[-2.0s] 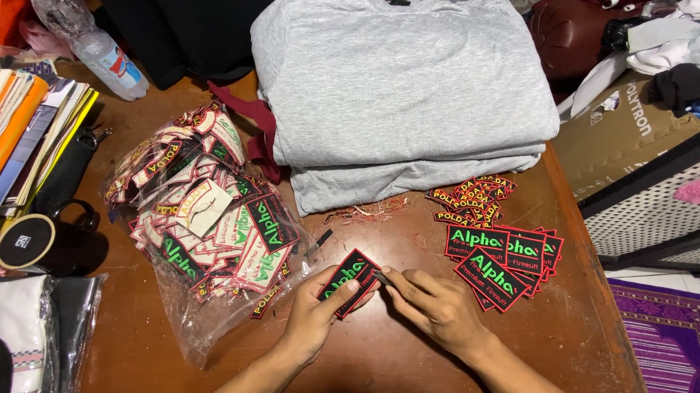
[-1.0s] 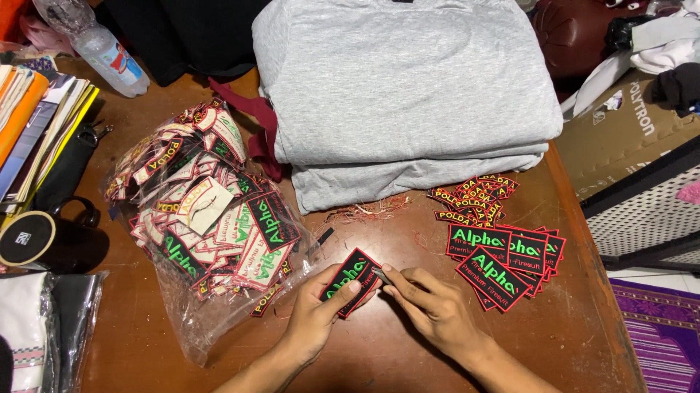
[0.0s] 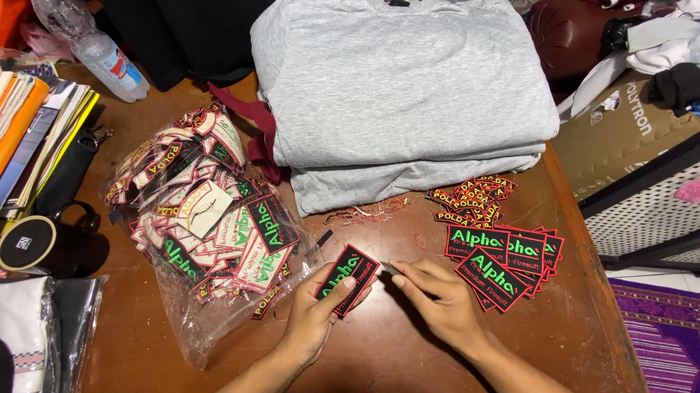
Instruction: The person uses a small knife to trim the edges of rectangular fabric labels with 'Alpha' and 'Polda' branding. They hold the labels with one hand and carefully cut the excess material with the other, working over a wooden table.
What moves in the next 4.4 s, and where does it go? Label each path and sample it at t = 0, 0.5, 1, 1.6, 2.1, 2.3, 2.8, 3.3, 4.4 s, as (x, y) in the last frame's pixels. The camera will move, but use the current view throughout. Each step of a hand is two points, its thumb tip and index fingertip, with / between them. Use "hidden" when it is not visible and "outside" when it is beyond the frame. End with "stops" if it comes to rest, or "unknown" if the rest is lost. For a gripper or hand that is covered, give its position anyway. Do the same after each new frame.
black Alpha label with red border: (348, 281) (352, 283) (355, 285) (359, 278) (366, 271) (367, 272) (375, 280) (372, 276) (377, 272)
yellow-handled thread snips: (395, 272) (389, 279) (395, 271) (389, 283) (424, 255) (439, 254) (445, 262) (437, 265) (434, 274)
left hand: (354, 279)/(362, 265) (358, 282)/(366, 271) (358, 292)/(365, 271) (363, 288)/(362, 279) (349, 287)/(366, 274) (353, 291)/(367, 271) (358, 293)/(373, 276) (356, 291)/(370, 276) (367, 292)/(367, 276)
right hand: (397, 284)/(390, 263) (390, 292)/(388, 266) (395, 283)/(394, 257) (387, 293)/(385, 266) (434, 253)/(416, 258) (419, 255)/(426, 255) (428, 269)/(405, 263) (423, 276)/(402, 272) (403, 272)/(402, 278)

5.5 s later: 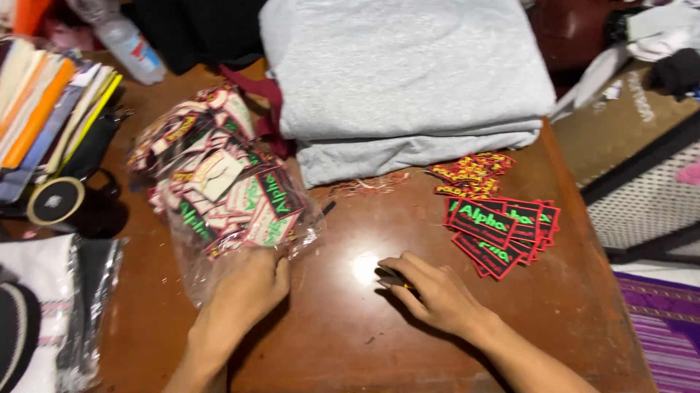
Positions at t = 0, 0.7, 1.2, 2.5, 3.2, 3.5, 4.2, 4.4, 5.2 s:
small curved POLDA label: hidden hidden (357, 278) (378, 283) (370, 342) (363, 337) (367, 309) (366, 307) (365, 254)
yellow-handled thread snips: (398, 281) (391, 285) (392, 290) (413, 284) (409, 355) (400, 350) (399, 325) (391, 319) (387, 261)
left hand: (278, 261)/(264, 278) (250, 274)/(259, 247) (343, 287)/(347, 276) (376, 288)/(383, 278) (364, 354)/(373, 343) (357, 352)/(364, 339) (362, 320)/(370, 314) (366, 315)/(374, 304) (359, 258)/(362, 257)
right hand: (389, 287)/(383, 265) (388, 293)/(379, 276) (387, 292)/(374, 275) (390, 289)/(391, 293) (385, 360)/(392, 324) (391, 354)/(392, 319) (383, 321)/(383, 315) (387, 324)/(384, 310) (375, 262)/(371, 253)

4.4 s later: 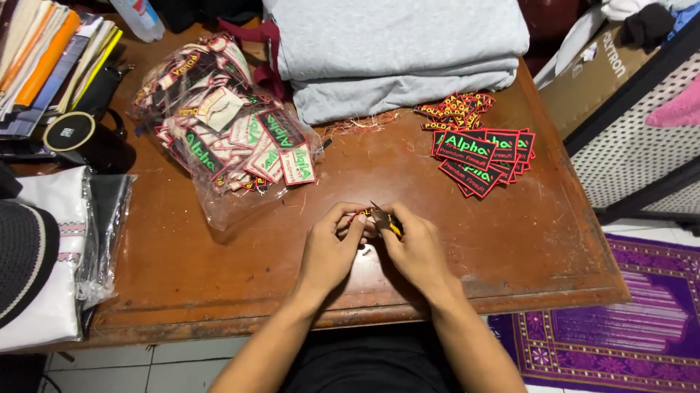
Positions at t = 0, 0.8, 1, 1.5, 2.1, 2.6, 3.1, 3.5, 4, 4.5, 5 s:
small curved POLDA label: (364, 215) (361, 174) (363, 198) (367, 213) (371, 233) (367, 208) (353, 198) (357, 224) (355, 214) (361, 194) (363, 220)
yellow-handled thread snips: (387, 221) (383, 177) (385, 192) (397, 201) (403, 206) (415, 171) (401, 162) (387, 207) (395, 194) stops
left hand: (364, 215)/(372, 206) (356, 170)/(359, 172) (369, 186)/(369, 196) (366, 207)/(368, 207) (373, 226)/(380, 214) (365, 203)/(369, 195) (358, 187)/(364, 189) (369, 214)/(373, 217) (364, 198)/(362, 200) (362, 189)/(363, 192) (370, 204)/(371, 208)
right hand: (384, 227)/(380, 212) (371, 180)/(367, 171) (376, 201)/(372, 200) (394, 214)/(396, 210) (389, 223)/(389, 221) (396, 183)/(382, 159) (390, 172)/(392, 138) (370, 213)/(377, 204) (367, 204)/(368, 199) (373, 200)/(373, 196) (378, 207)/(376, 203)

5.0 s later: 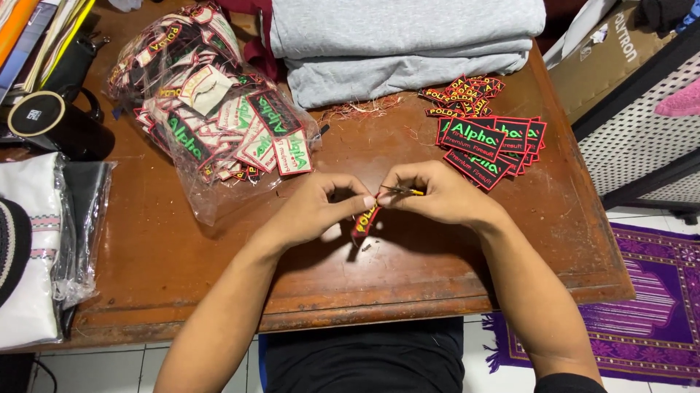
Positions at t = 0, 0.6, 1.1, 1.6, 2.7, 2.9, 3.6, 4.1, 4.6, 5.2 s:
small curved POLDA label: (365, 218) (365, 181) (357, 183) (362, 176) (362, 159) stops
yellow-handled thread snips: (405, 191) (400, 151) (393, 178) (397, 179) (387, 181) (388, 181) (390, 176) (396, 167) (376, 167) (377, 166)
left hand: (374, 202)/(374, 205) (363, 177)/(370, 174) (358, 174)/(370, 168) (360, 181)/(368, 164) (360, 172)/(365, 153) (360, 173)/(365, 155) (359, 171)/(366, 157) stops
right hand: (381, 204)/(379, 200) (398, 156)/(390, 131) (386, 181)/(374, 166) (377, 179)/(368, 160) (376, 176)/(370, 156) (378, 174)/(364, 161) (382, 173)/(367, 162) (386, 170)/(373, 154) stops

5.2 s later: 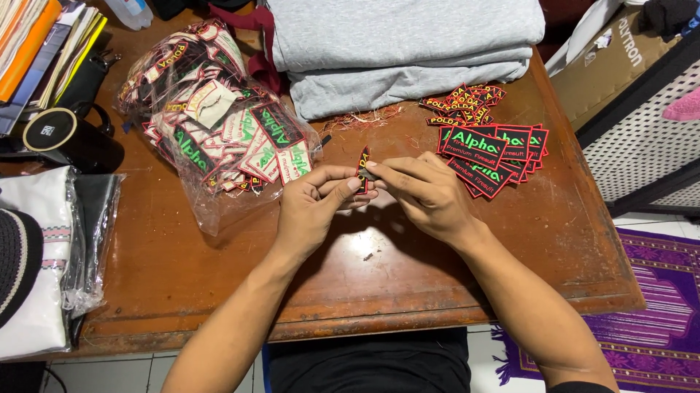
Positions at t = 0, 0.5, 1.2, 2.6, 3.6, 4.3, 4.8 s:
small curved POLDA label: (362, 171) (361, 172) (361, 170) (363, 183) (366, 181) (370, 187) (369, 190)
yellow-handled thread snips: (375, 178) (378, 173) (376, 176) (381, 180) (389, 174) (383, 178) (387, 183)
left hand: (357, 182)/(361, 172) (356, 180)/(361, 172) (355, 179)/(358, 169) (360, 185)/(366, 182) (364, 184)/(370, 182) (364, 185)/(371, 192) (361, 190)/(370, 189)
right hand: (381, 182)/(370, 169) (379, 175)/(369, 164) (380, 181)/(369, 168) (387, 182)/(373, 176) (392, 174)/(377, 169) (398, 177)/(376, 173) (392, 184)/(379, 178)

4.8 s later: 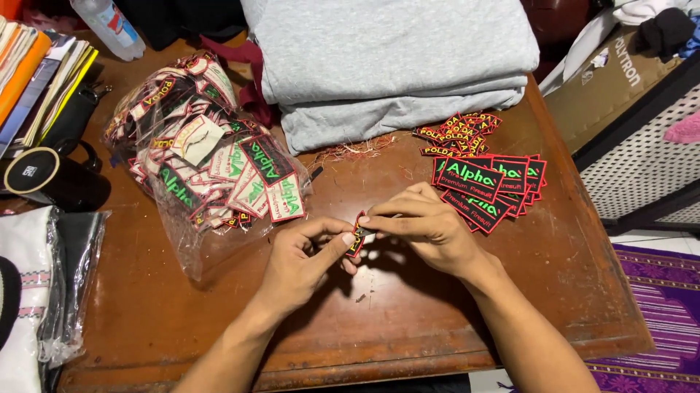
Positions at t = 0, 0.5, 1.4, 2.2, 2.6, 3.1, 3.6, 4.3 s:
small curved POLDA label: (357, 237) (357, 239) (360, 191) (362, 164) (364, 169) (369, 174) (373, 171) (365, 180)
yellow-handled thread snips: (374, 233) (371, 235) hidden (380, 157) (397, 168) (402, 171) (415, 166) (404, 177)
left hand: (348, 238)/(357, 235) (351, 238)/(359, 235) (353, 182)/(359, 190) (357, 167)/(360, 174) (357, 169)/(359, 174) (374, 168)/(370, 180) (362, 175)/(369, 175) (364, 171)/(365, 176)
right hand: (379, 233)/(366, 227) (379, 236)/(365, 232) (372, 190)/(356, 171) (390, 158)/(377, 154) (373, 166)/(380, 159) (378, 166)/(386, 185) (387, 161)/(394, 183) (376, 177)/(378, 181)

